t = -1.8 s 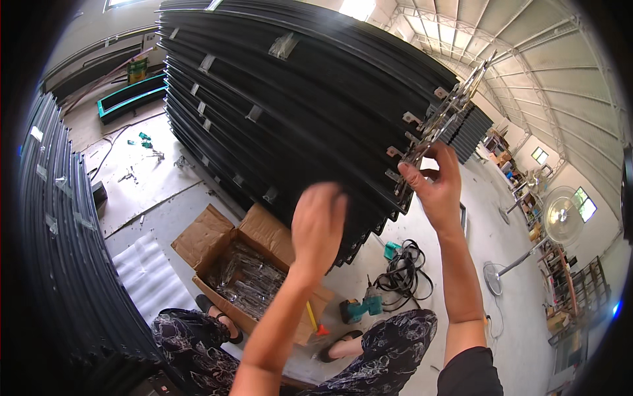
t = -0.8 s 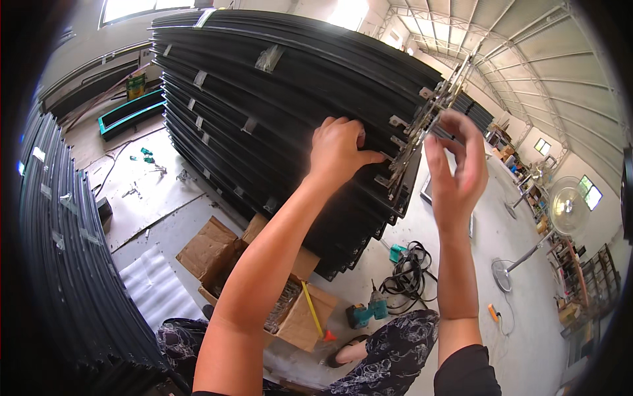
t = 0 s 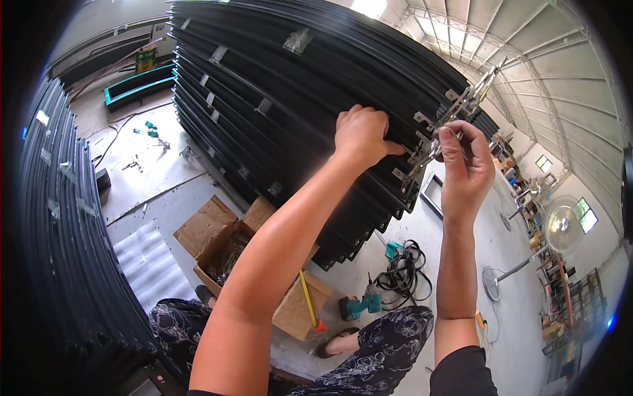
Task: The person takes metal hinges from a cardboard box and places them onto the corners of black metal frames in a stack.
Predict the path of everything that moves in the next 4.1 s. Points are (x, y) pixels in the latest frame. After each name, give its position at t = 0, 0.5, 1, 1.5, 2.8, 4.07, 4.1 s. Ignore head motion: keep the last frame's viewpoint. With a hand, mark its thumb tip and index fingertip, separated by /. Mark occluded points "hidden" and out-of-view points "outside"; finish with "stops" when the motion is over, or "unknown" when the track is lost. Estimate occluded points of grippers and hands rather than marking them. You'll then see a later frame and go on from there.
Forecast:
steel friction hinge: (427, 154) (428, 156) (415, 183) (429, 159) (423, 110) hidden hidden
left hand: (398, 151)/(380, 134) (406, 146)/(381, 131) (401, 150)/(378, 134) (399, 148)/(379, 131) (372, 142)/(358, 131) (235, 281)/(227, 275) (239, 289)/(231, 283)
right hand: (445, 129)/(449, 129) (432, 144)/(438, 137) (402, 183)/(414, 169) (422, 157)/(430, 147) (400, 161)/(414, 149) (267, 297)/(268, 294) (265, 296)/(267, 292)

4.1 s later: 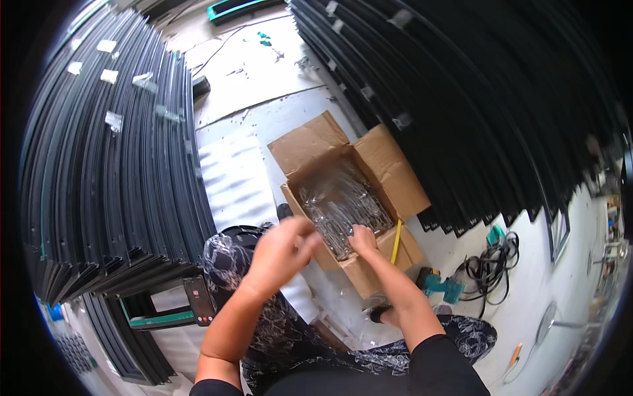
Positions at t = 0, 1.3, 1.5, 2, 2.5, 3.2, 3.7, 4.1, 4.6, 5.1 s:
steel friction hinge: (349, 232) (497, 251) (543, 225) (494, 261) (570, 186) (521, 243) (610, 163) (608, 177) (425, 264) (353, 290)
clear plastic sleeve: (347, 230) (489, 230) (536, 205) (477, 254) (561, 169) (510, 226) (601, 138) (601, 153) (421, 252) (351, 284)
left hand: (317, 238)/(310, 228) (380, 264)/(372, 251) (377, 253)/(367, 243) (354, 249)/(341, 240) (352, 250)/(341, 240) (351, 250)/(340, 240) (349, 249)/(340, 239) (345, 247)/(335, 237) (375, 252)/(379, 237) (350, 258)/(346, 258)
right hand: (350, 235)/(354, 231) (487, 283)/(518, 252) (534, 264)/(559, 245) (519, 273)/(548, 257) (583, 229)/(597, 217) (523, 274)/(544, 258) unknown

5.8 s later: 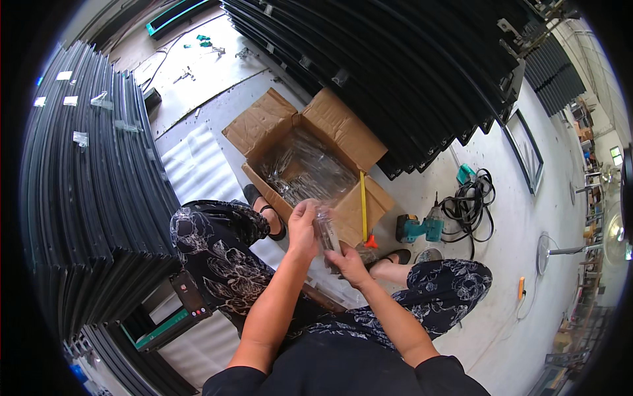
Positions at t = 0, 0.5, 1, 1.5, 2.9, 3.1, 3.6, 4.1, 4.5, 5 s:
steel friction hinge: (327, 239) (330, 239) (342, 240) (340, 238) (323, 245) (320, 242) (321, 240) (305, 230) (306, 228) (313, 237)
clear plastic sleeve: (324, 230) (319, 224) (330, 224) (330, 226) (321, 239) (320, 237) (329, 236) (376, 241) (387, 266) (366, 263)
left hand: (311, 201)/(318, 203) (311, 205)/(314, 207) (331, 219)/(329, 211) (321, 213)/(319, 212) (298, 211)/(309, 217) (296, 210)/(309, 217) (298, 212)/(314, 217) (288, 201)/(293, 207) (290, 203)/(302, 194) (302, 209)/(321, 195)
right hand: (326, 250)/(324, 251) (327, 255)/(336, 251) (337, 253)/(343, 250) (338, 250)/(348, 240) (333, 266)/(338, 247) (343, 260)/(343, 246) (347, 262)/(348, 257) (416, 251)/(419, 249) (414, 314)/(413, 296) outside

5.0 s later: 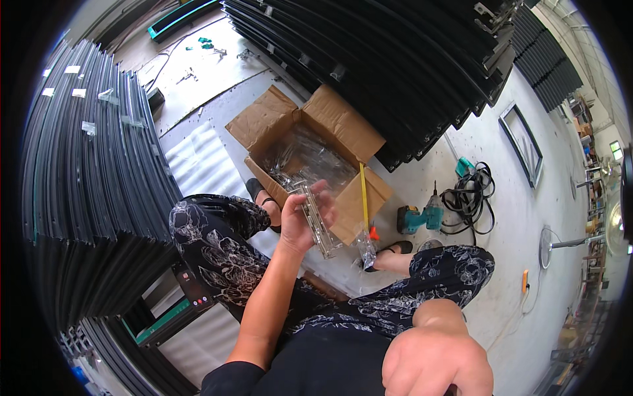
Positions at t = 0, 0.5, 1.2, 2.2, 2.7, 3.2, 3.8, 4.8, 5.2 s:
steel friction hinge: (315, 222) (319, 222) (341, 229) (326, 205) (350, 217) (381, 230) (393, 199) (464, 71) (475, 57)
left hand: (304, 194)/(323, 181) (309, 195)/(329, 177) (322, 214)/(330, 216) (316, 191)/(327, 184) (332, 205)/(346, 201) (343, 191)/(353, 191) (397, 200)/(393, 181) (468, 84)/(460, 78) (484, 76)/(470, 65)
right hand: outside (409, 354)/(383, 350) (347, 206)/(345, 210) (333, 208)/(341, 204) (334, 218)/(338, 215) (435, 177)/(421, 181) (439, 164)/(427, 169) (451, 135)/(445, 132) (438, 141)/(433, 140)

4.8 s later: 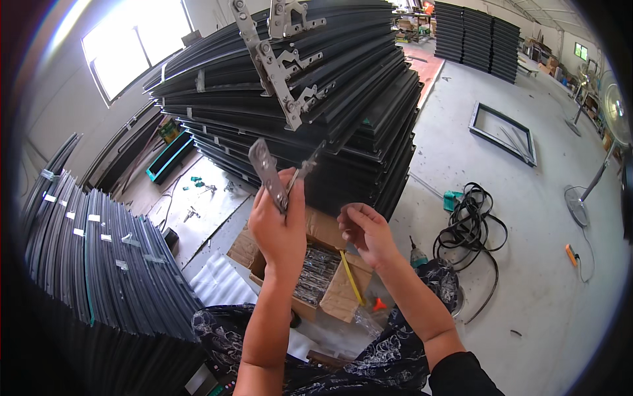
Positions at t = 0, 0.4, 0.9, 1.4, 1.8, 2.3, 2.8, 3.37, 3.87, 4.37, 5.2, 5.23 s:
steel friction hinge: (277, 183) (283, 163) (290, 144) (316, 116) (318, 125) stops
steel friction hinge: hidden hidden hidden hidden hidden hidden hidden hidden hidden (293, 279) (302, 312) (303, 312)
clear plastic sleeve: hidden hidden hidden hidden hidden hidden hidden hidden hidden (289, 279) (305, 313) (306, 313)
left hand: (297, 183)/(294, 180) (307, 166)/(300, 162) (317, 150)/(307, 149) (325, 144)/(317, 143) (273, 204)/(271, 197) (242, 291)/(245, 287) (276, 287)/(276, 283) (287, 290)/(289, 287) (307, 294)/(311, 291) (298, 294)/(300, 291) (286, 290)/(296, 294) (285, 292)/(295, 295)
right hand: (353, 208)/(346, 209) (350, 217)/(346, 218) (342, 222)/(338, 223) (339, 226)/(336, 228) (343, 236)/(340, 236) (349, 280)/(349, 281) (332, 295)/(335, 295) (271, 231)/(271, 237) (292, 273)/(295, 272) (291, 274)/(294, 272) (316, 313)/(317, 309) (318, 314)/(319, 309)

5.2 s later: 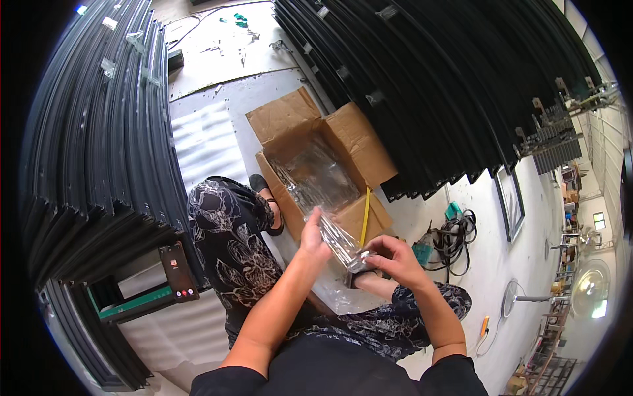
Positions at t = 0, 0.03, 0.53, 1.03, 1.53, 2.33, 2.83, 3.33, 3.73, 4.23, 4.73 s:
steel friction hinge: (337, 241) (338, 241) (326, 233) (330, 234) (331, 228) (347, 240) (337, 243) (340, 241) (342, 239) (336, 259) (345, 243)
clear plastic sleeve: (340, 244) (340, 244) (324, 232) (327, 233) (326, 222) (339, 228) (327, 227) (330, 230) (323, 219) (307, 224) (303, 155)
left hand: (319, 202)/(331, 213) (315, 203)/(328, 214) (298, 203)/(313, 211) (301, 205)/(316, 210) (299, 196)/(322, 202) (331, 194)/(339, 194) (318, 194)/(320, 194) (328, 201)/(332, 203) (312, 189)/(317, 190) (289, 188)/(292, 189) (328, 203)/(313, 207)
right hand: (371, 256)/(369, 249) (370, 257)/(369, 250) (346, 270)/(350, 266) (337, 269)/(338, 263) (359, 252)/(350, 246) (363, 249)/(353, 248) (350, 258)/(347, 254) (352, 253)/(343, 250) (355, 252)/(351, 247) (348, 258)/(342, 260) (352, 239)/(349, 244)

